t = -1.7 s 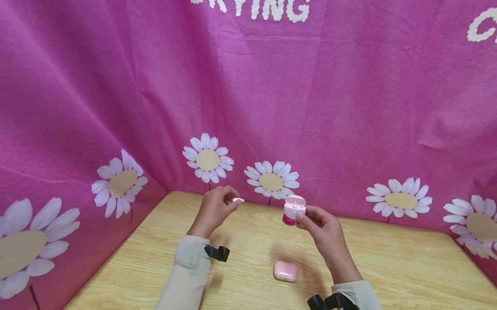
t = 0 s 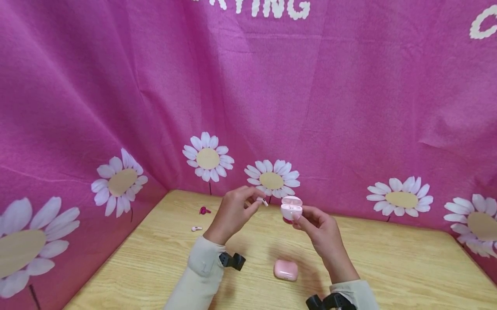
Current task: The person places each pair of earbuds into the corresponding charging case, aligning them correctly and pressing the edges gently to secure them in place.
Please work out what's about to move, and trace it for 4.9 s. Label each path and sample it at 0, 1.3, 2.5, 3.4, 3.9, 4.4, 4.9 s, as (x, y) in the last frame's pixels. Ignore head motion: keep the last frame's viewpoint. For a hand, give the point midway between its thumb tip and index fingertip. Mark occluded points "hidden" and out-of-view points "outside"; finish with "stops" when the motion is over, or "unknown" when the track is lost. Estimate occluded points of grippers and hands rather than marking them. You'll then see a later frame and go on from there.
light pink earbud: (262, 201) (275, 203) (277, 207) stops
left hand: (266, 198) (277, 199) (280, 204) stops

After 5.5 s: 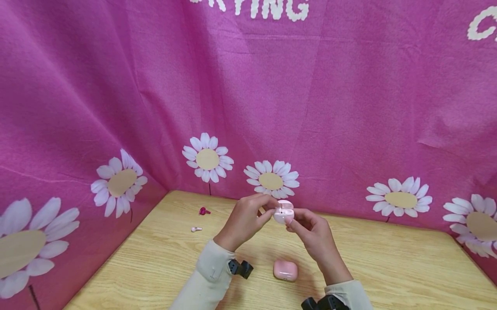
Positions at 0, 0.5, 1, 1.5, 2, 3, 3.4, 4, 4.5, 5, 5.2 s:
left hand: (280, 207) (280, 208) (278, 208) (273, 206) (277, 208) (276, 207) (257, 205) (218, 208) (211, 213) (206, 218) (204, 220)

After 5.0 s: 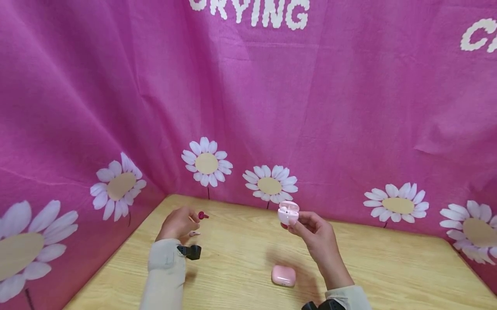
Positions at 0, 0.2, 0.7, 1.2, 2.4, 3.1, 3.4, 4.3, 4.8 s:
light pink earbud: (193, 233) (193, 233) (193, 233) (193, 233) (198, 236) (200, 236) (202, 228) (228, 209) (242, 206)
left hand: (204, 221) (202, 224) (201, 228) (201, 231) (198, 239) (204, 234) (207, 227) (235, 209) (247, 206)

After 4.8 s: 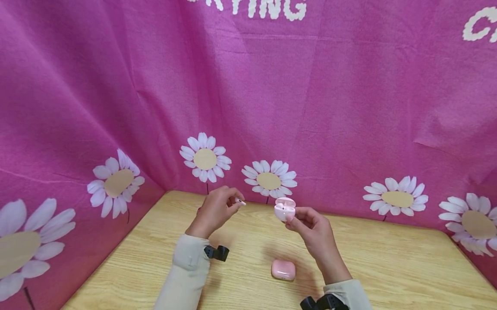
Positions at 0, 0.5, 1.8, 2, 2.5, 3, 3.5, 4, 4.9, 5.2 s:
light pink round charging case: (285, 210) (283, 211) (280, 212) (280, 212) (279, 213) (276, 214) stops
light pink earbud: (280, 206) (278, 206) (275, 208) (275, 208) (274, 210) (272, 212) hidden hidden hidden hidden
light pink earbud: (241, 202) (247, 200) (258, 202) (258, 201) (262, 201) (268, 200) (274, 205) stops
left hand: (247, 202) (253, 201) (265, 202) (265, 200) (267, 200) (273, 201) (278, 204) (278, 204) stops
right hand: (290, 212) (288, 213) (285, 215) (285, 215) (284, 215) (282, 217) stops

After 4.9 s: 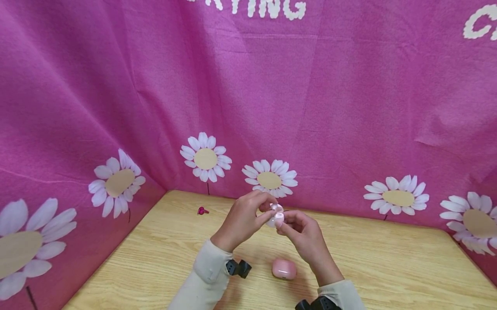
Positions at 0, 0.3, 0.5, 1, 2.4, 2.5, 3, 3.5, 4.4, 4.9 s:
light pink round charging case: (277, 217) (277, 217) (278, 217) (278, 218) (283, 215) (284, 214) (288, 208) stops
light pink earbud: (274, 207) (275, 207) (275, 208) (276, 210) (284, 211) (286, 210) (292, 205) (296, 203) stops
right hand: (279, 217) (280, 217) (280, 217) (279, 217) (284, 215) (286, 214) (293, 210) (297, 209) stops

